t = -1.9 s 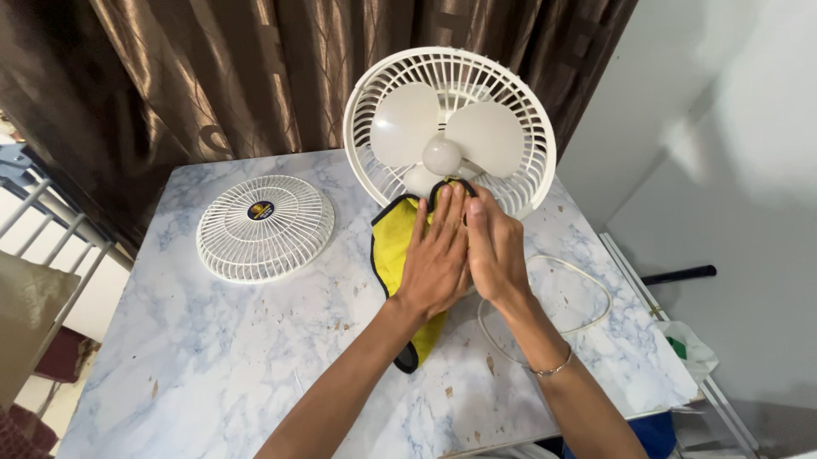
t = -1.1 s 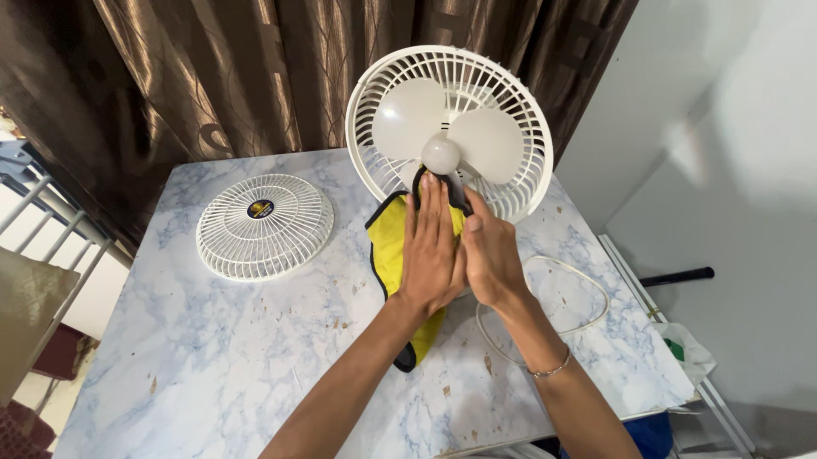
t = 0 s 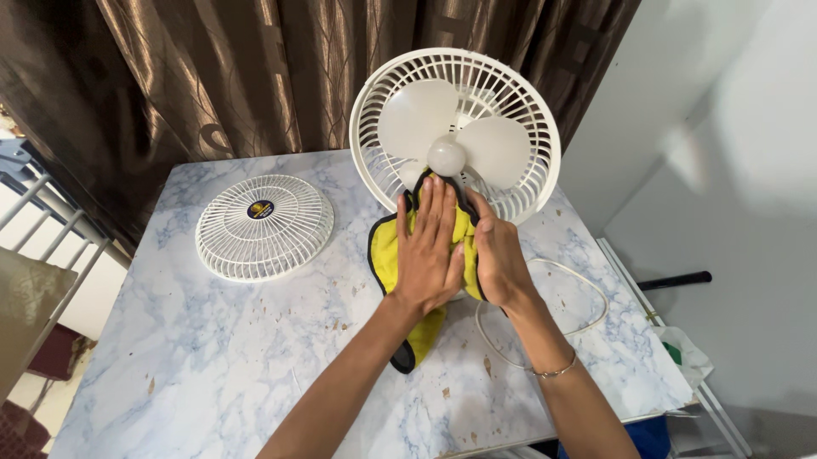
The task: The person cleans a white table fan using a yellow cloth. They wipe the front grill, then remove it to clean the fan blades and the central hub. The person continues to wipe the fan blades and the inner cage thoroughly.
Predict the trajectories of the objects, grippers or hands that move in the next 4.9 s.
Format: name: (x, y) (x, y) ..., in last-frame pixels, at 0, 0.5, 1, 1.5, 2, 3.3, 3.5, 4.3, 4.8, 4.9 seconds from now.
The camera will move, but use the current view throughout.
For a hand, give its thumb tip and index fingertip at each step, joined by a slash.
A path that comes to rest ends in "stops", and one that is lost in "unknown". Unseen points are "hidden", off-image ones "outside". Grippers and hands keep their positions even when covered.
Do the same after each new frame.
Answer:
left hand: (464, 245)/(448, 189) (463, 243)/(456, 190) (458, 227)/(419, 176) (471, 246)/(466, 195) (452, 222)/(415, 170) (449, 254)/(430, 201) (466, 260)/(460, 205) (438, 247)/(430, 197) (462, 243)/(463, 194) (457, 242)/(453, 189)
right hand: (484, 217)/(467, 187) (490, 214)/(466, 186) (479, 221)/(461, 186) (506, 208)/(468, 183) (499, 212)/(464, 186) (503, 209)/(462, 186) (507, 204)/(466, 185) (500, 212)/(460, 187) (504, 211)/(463, 185) (507, 208)/(465, 186)

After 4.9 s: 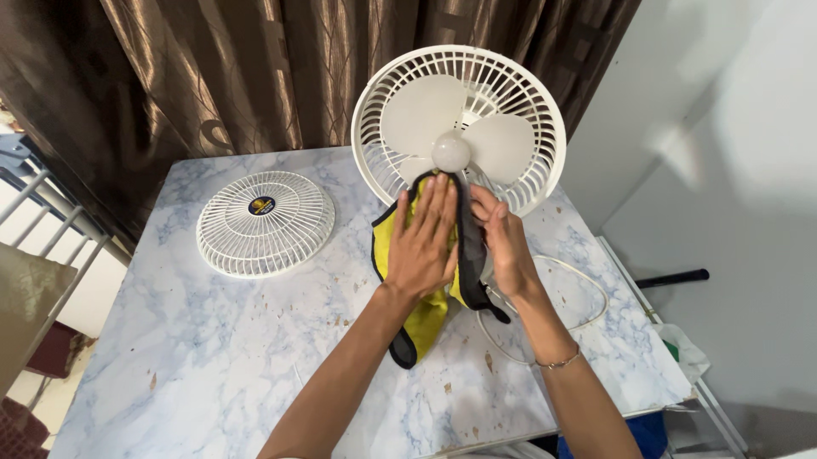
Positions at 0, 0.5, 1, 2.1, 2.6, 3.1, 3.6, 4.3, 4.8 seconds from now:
left hand: (455, 239)/(450, 186) (465, 232)/(435, 172) (455, 224)/(428, 165) (428, 227)/(417, 169) (467, 250)/(459, 194) (420, 225)/(413, 166) (460, 249)/(453, 195) (417, 222)/(404, 168) (458, 242)/(456, 192)
right hand: (504, 204)/(462, 183) (494, 206)/(466, 181) (483, 209)/(464, 180) (488, 209)/(457, 184) (495, 206)/(461, 179) stops

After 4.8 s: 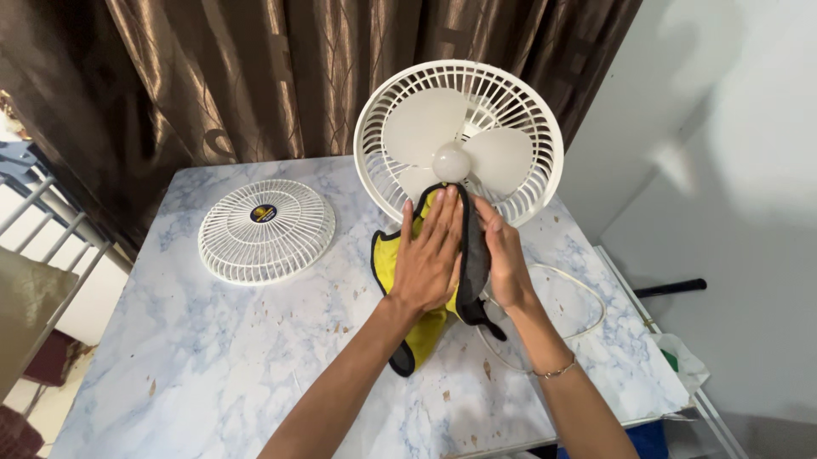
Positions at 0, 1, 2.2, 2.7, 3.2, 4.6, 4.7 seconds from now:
yellow and grey cloth: (426, 269) (428, 277) (395, 278) (390, 274) (402, 269) (389, 270) (394, 273)
left hand: (459, 250)/(458, 200) (429, 257)/(440, 229) (390, 255)/(397, 225) (451, 257)/(457, 226) (410, 246)/(423, 211) (402, 244)/(416, 204) (412, 252)/(429, 210)
right hand: (498, 219)/(464, 188) (488, 216)/(465, 192) (536, 190)/(567, 163) (530, 192)/(529, 178) (524, 196)/(527, 179) (518, 201)/(522, 186) (519, 200)/(523, 185)

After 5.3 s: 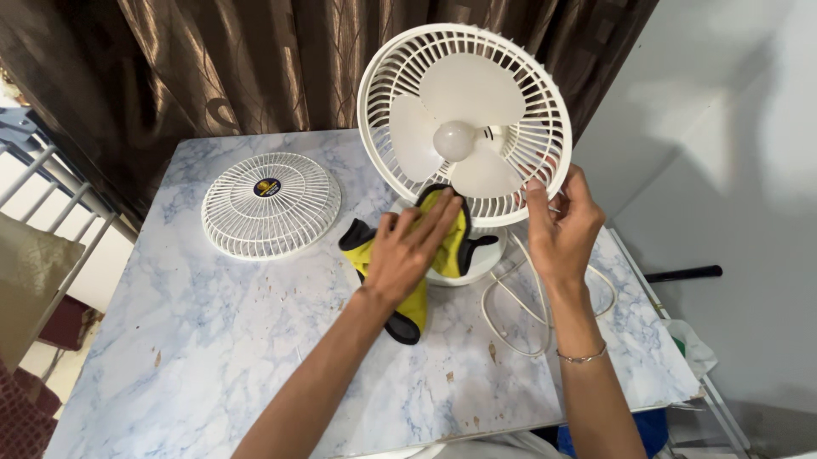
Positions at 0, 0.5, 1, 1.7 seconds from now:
left hand: (428, 239)/(455, 199) (431, 216)/(440, 177) (437, 246)/(450, 204) (449, 235)/(441, 219)

